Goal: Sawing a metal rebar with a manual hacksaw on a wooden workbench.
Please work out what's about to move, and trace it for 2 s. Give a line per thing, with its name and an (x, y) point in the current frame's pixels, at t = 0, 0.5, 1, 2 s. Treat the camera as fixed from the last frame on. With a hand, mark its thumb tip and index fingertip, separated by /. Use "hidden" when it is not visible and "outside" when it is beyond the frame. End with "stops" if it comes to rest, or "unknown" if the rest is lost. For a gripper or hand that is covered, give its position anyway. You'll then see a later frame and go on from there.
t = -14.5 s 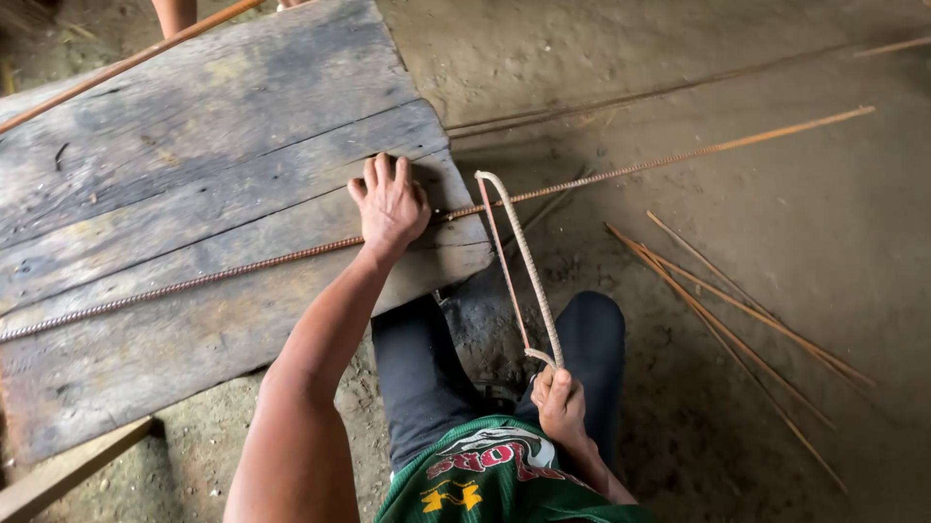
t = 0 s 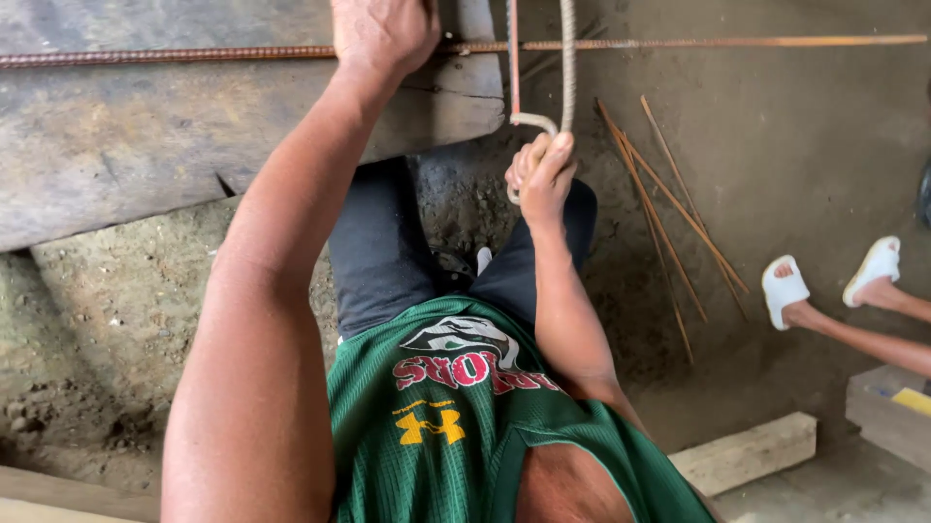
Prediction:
hacksaw with bent rebar frame: (543, 51) (540, 75) (523, 150) (530, 53)
right hand: (552, 151)/(552, 137) (547, 187)/(537, 197) (539, 274)/(544, 300) (538, 148)/(529, 174)

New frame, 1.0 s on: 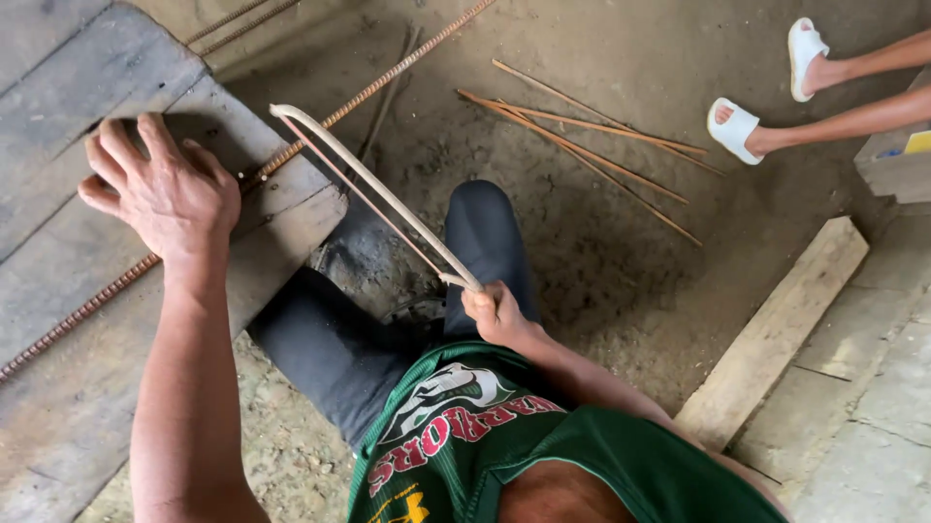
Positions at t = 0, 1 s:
hacksaw with bent rebar frame: (383, 203) (321, 130)
right hand: (468, 295)/(491, 311) (388, 197)/(400, 220)

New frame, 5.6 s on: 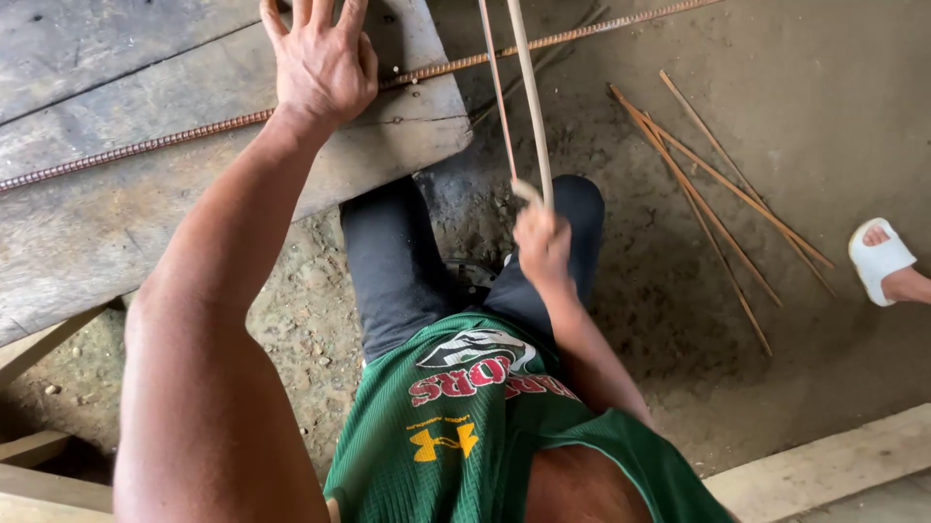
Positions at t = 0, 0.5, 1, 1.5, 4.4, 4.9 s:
hacksaw with bent rebar frame: (519, 94) (510, 7) (523, 96) outside (530, 13) (535, 79)
left hand: (362, 42)/outside (359, 40)/outside (375, 44)/outside (390, 35)/outside (386, 46)/(363, 13) (387, 59)/(368, 25)
right hand: (534, 212)/(539, 205) (537, 126)/(536, 120) (544, 230)/(553, 242) (511, 153)/(524, 168) (557, 136)/(560, 117) (557, 193)/(550, 219)

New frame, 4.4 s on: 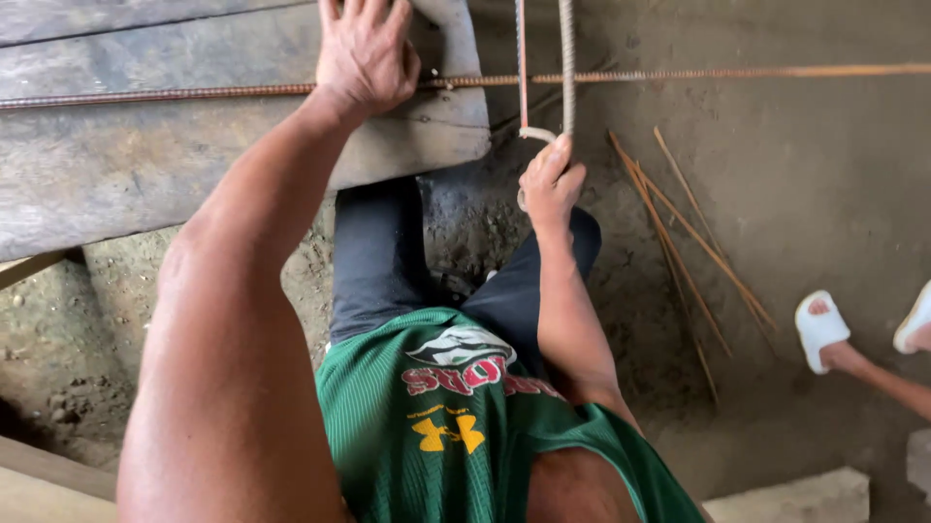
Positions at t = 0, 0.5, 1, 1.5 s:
hacksaw with bent rebar frame: (545, 51) (541, 109) (528, 176) (533, 70)
right hand: (552, 163)/(556, 147) (543, 214)/(534, 238) (535, 291)/(540, 312) (526, 207)/(523, 193)

